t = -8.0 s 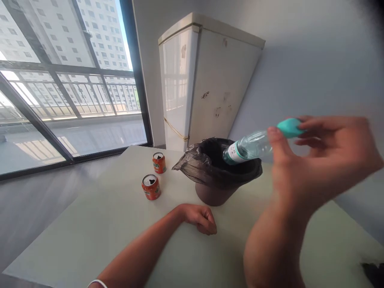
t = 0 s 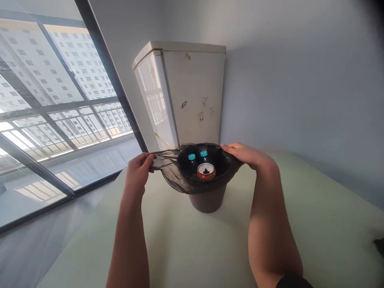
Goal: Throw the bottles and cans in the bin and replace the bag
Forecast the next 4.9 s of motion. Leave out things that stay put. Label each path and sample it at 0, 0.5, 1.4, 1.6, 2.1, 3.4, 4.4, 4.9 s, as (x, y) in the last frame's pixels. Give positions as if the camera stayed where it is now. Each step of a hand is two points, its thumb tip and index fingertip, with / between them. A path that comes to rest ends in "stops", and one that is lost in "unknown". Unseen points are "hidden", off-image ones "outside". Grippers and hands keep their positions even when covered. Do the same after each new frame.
black trash bag: (199, 170) (177, 178) (185, 172) (186, 171) (185, 175) (180, 170) (180, 172) (182, 175)
brown plastic bin: (207, 198) (189, 209) (182, 206) stops
left hand: (156, 156)/(157, 160) (126, 155)/(128, 157) (130, 177)/(129, 177) (148, 199)/(152, 185) (152, 164)/(162, 156) (162, 162)/(164, 168) (176, 160)/(174, 157) (180, 162)/(178, 161)

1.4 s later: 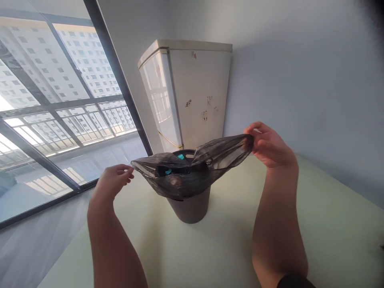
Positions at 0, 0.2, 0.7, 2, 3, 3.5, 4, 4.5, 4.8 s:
left hand: (135, 174)/(134, 173) (153, 195)/(156, 182) (157, 161)/(167, 153) (167, 160)/(169, 165) (181, 157)/(178, 155) (185, 159)/(183, 158) (183, 158)/(181, 154) (176, 158)/(184, 160) (175, 155)/(179, 164)
right hand: (252, 140)/(247, 131) (247, 156)/(237, 127) (220, 153)/(212, 160) (188, 153)/(186, 152) (178, 165)/(178, 161) (180, 162)/(179, 158) (178, 149)/(184, 154) (181, 160)/(186, 146) (186, 163)/(183, 165)

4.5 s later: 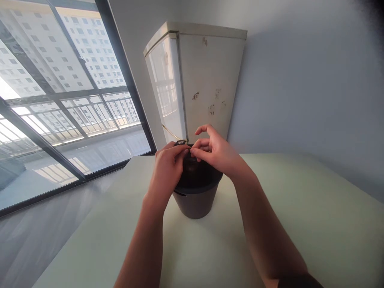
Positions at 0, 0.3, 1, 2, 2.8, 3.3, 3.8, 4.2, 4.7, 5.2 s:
black trash bag: (194, 166) (193, 167) (192, 164) (197, 149) hidden hidden hidden (360, 219) (353, 215) (351, 220)
left hand: (185, 150)/(193, 153) (185, 147)/(188, 157) (168, 150)/(174, 152) (165, 134)/(175, 141) (193, 143)/(199, 142) (191, 143)/(196, 149) (195, 143)/(198, 150) (199, 146)/(199, 151) stops
right hand: (191, 151)/(196, 137) (196, 155)/(193, 157) (209, 154)/(212, 162) (229, 117)/(216, 128) unknown

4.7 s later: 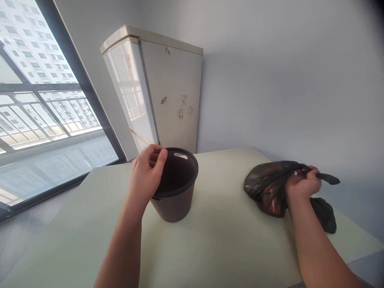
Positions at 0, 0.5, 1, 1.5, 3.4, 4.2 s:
black trash bag: (273, 186) (271, 195) stops
black trash bag: (325, 215) (325, 215) (309, 204) (287, 188) (169, 160) (160, 178)
left hand: (166, 151)/(166, 155) (167, 152)/(167, 156) (169, 152)/(167, 156) (165, 152)/(168, 157) (150, 152)/(153, 158) (144, 145)/(143, 168)
right hand: (310, 165)/(311, 170) (301, 178)/(306, 179) unknown

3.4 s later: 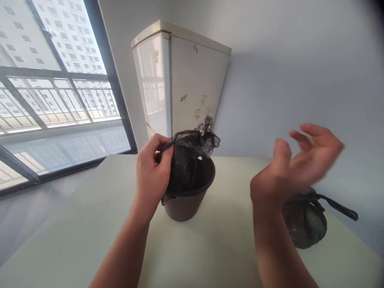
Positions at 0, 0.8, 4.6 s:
black trash bag: (189, 158) (182, 176) (184, 173)
left hand: (171, 147)/(173, 153) (169, 138)/(164, 162) (146, 170)/(161, 167)
right hand: (266, 145)/(282, 130) (216, 169)/(207, 175) unknown

